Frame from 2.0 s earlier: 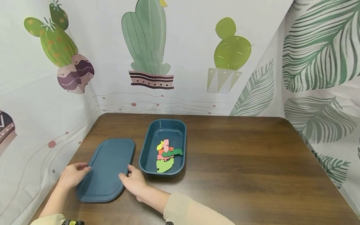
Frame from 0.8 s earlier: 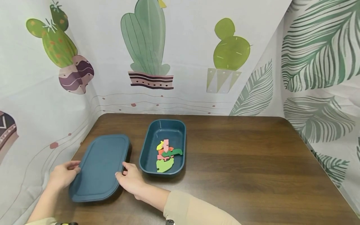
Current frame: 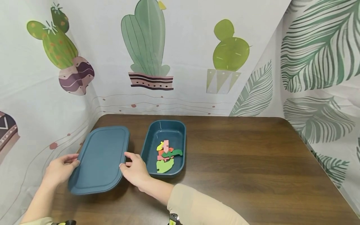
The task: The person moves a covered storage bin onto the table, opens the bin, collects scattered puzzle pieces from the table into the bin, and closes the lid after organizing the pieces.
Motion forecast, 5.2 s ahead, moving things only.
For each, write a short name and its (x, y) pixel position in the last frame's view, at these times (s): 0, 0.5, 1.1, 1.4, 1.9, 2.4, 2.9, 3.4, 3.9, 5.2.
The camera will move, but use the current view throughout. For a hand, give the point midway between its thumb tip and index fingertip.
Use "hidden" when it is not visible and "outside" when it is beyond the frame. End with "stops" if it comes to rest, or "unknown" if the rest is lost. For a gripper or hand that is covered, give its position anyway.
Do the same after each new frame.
teal plastic bin lid: (101, 159) (107, 153) (121, 148) (126, 146) (136, 143) (147, 142) (155, 143) (161, 144) (162, 145) (163, 146)
left hand: (78, 158) (86, 152) (100, 146) (106, 144) (116, 141) (126, 140) (136, 140) (142, 141) (143, 141) (145, 143)
right hand: (122, 159) (131, 153) (145, 145) (151, 143) (160, 141) (170, 141) (179, 142) (184, 145) (185, 146) (186, 147)

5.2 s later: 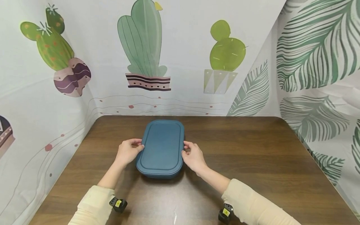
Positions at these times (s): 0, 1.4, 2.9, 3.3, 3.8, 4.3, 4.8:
left hand: (143, 144) (143, 145) (145, 157) (145, 156) (146, 150) (150, 138) unknown
right hand: (184, 147) (184, 148) (179, 156) (179, 156) (181, 148) (181, 140) (180, 135)

